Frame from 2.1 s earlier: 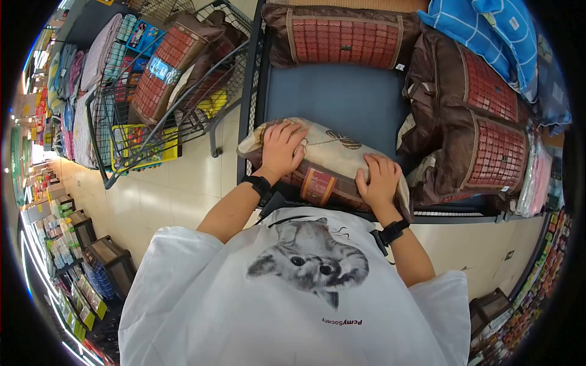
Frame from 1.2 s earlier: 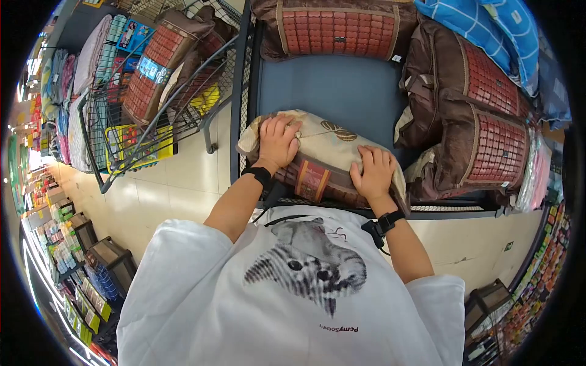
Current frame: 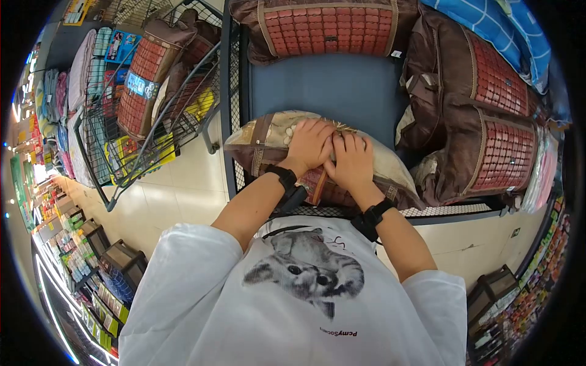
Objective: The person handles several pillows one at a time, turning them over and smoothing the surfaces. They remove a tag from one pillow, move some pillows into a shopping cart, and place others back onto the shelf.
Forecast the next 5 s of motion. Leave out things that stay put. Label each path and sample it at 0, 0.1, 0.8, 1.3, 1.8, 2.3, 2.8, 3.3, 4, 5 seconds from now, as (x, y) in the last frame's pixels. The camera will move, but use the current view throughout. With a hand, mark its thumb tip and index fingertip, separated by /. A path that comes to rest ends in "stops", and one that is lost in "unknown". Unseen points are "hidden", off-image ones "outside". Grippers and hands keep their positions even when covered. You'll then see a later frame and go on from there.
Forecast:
brown bamboo pillow with orange label: (324, 159) (325, 156) (320, 173) (322, 167) (335, 145) (336, 145) (328, 164) (324, 174) (106, 68) (127, 130)
left hand: (329, 137)/(333, 127) (331, 129)/(334, 121) (304, 182)/(311, 162) (296, 172)/(304, 152) (307, 125)/(312, 106) (308, 131)/(306, 118) (298, 166)/(297, 159) (294, 199)/(288, 193) (56, 179)/(58, 167) (125, 186)/(121, 185)
right hand: (328, 155)/(336, 136) (330, 147)/(338, 129) (353, 202)/(356, 180) (351, 197)/(352, 175) (377, 141)/(379, 121) (382, 150)/(386, 135) (362, 190)/(369, 170) (409, 222)/(433, 194) (453, 220)/(457, 198) (394, 166)/(395, 153)

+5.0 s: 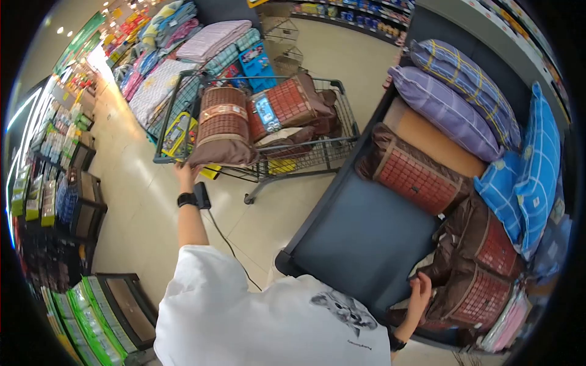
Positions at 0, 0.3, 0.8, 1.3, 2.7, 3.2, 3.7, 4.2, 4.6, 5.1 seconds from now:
brown bamboo pillow with leaf-print back: (415, 176) (415, 176) (415, 176) (415, 176) (416, 181) (399, 205) (378, 242) (381, 236) (380, 233) (378, 241)
left hand: (190, 161)/(185, 157) (213, 165)/(199, 161) (282, 236)/(284, 213) (341, 271)/(353, 246) (384, 169)/(386, 147) (359, 212)/(359, 208) (342, 228)/(345, 216) (337, 240)/(331, 227) (343, 242)/(334, 228) (352, 250)/(342, 221)

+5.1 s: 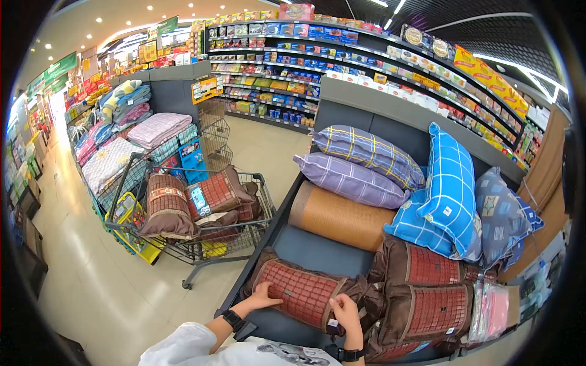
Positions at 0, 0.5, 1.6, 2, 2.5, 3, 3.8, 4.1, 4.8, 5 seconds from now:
brown bamboo pillow with leaf-print back: (304, 292) (290, 288) (279, 293) (292, 300) (298, 301) (327, 307) (329, 311) (325, 315) (317, 320) (312, 318)
left hand: (281, 302)/(269, 283) (297, 277)/(302, 258) (281, 263)/(281, 256) (281, 275)/(286, 260) (290, 276)/(301, 269) (311, 288)/(321, 279) (308, 301)/(316, 309) (315, 293)/(325, 300) (320, 299)/(329, 284) (312, 290)/(321, 281)
right hand: (332, 299)/(336, 301) (280, 291)/(287, 291) (294, 295)/(306, 294) (309, 292)/(305, 301) (338, 284)/(334, 274) (354, 285)/(343, 276) (345, 291)/(334, 286) (341, 288)/(329, 280) (317, 311)/(334, 282) (320, 304)/(326, 283)

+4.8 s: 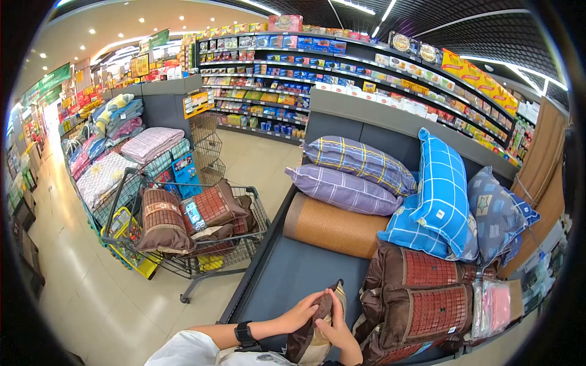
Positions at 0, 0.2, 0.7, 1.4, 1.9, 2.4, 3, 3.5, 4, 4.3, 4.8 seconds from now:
brown bamboo pillow with leaf-print back: (316, 328) (312, 326) (314, 325) (321, 322) (330, 307) (338, 290) (338, 294) (334, 301) (305, 304) (272, 289) (200, 207)
left hand: (317, 307)/(325, 292) (309, 298)/(318, 290) (313, 293)/(326, 288) unknown
right hand: (315, 319)/(330, 290) (318, 312)/(322, 291) (336, 302)/(331, 294) (346, 300)/(340, 296) (348, 297)/(340, 294) (345, 287)/(339, 286) (353, 282)/(347, 283) (353, 295)/(353, 289) (337, 310)/(339, 292) (334, 316)/(333, 303) (341, 318)/(338, 314)

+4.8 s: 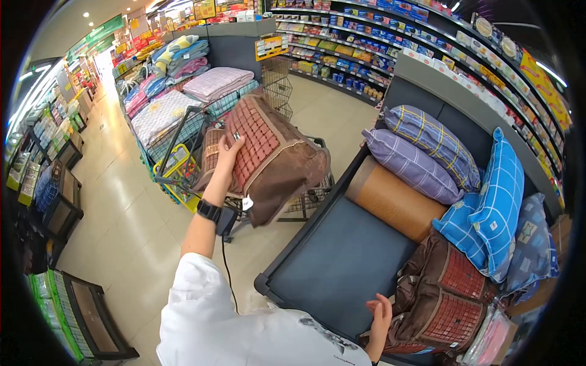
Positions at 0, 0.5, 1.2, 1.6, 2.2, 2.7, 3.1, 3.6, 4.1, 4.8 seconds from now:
brown bamboo pillow with cream back: (453, 320) (453, 320) (453, 320) (453, 320) (427, 323) (346, 319) (353, 309) (371, 315) (357, 308) (372, 308)
left hand: (243, 137)/(226, 135) (273, 204)/(265, 191) (280, 269)/(275, 256) (282, 272)/(279, 258) (295, 276)/(296, 254) (307, 294)/(317, 280) (337, 297)/(351, 276) (349, 306)/(363, 292) (349, 296)/(349, 285) (374, 295)/(369, 283)
right hand: (380, 301)/(379, 295) (376, 312)/(374, 308) (362, 338)/(367, 335) (411, 343)/(406, 341) (402, 319)/(393, 326) (383, 347)/(380, 359) (394, 333)/(391, 324) (388, 331)/(418, 321) (383, 318)/(393, 312) (397, 314)/(401, 308)

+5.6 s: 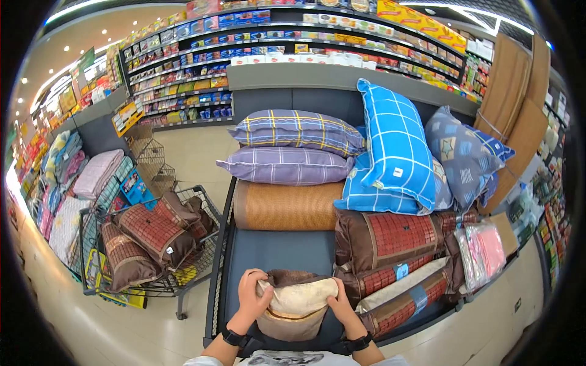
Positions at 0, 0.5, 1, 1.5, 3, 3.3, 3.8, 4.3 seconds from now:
brown bamboo pillow with cream back: (295, 305) (292, 291) (286, 293) (285, 293) (251, 275) (243, 281) (254, 281) (273, 279)
left hand: (273, 287)/(265, 278) (270, 276)/(254, 257) (262, 276)/(241, 262) (276, 306)/(263, 298) (242, 278)/(222, 249) (218, 279)/(207, 265) (219, 290)/(219, 276) (213, 289)/(228, 291)
right hand: (325, 297)/(327, 282) (309, 303)/(324, 277) (303, 304)/(315, 284) (304, 303)/(317, 295) (288, 282)/(289, 279) (289, 282)/(290, 286) (313, 281)/(313, 284) (353, 255)/(353, 260)

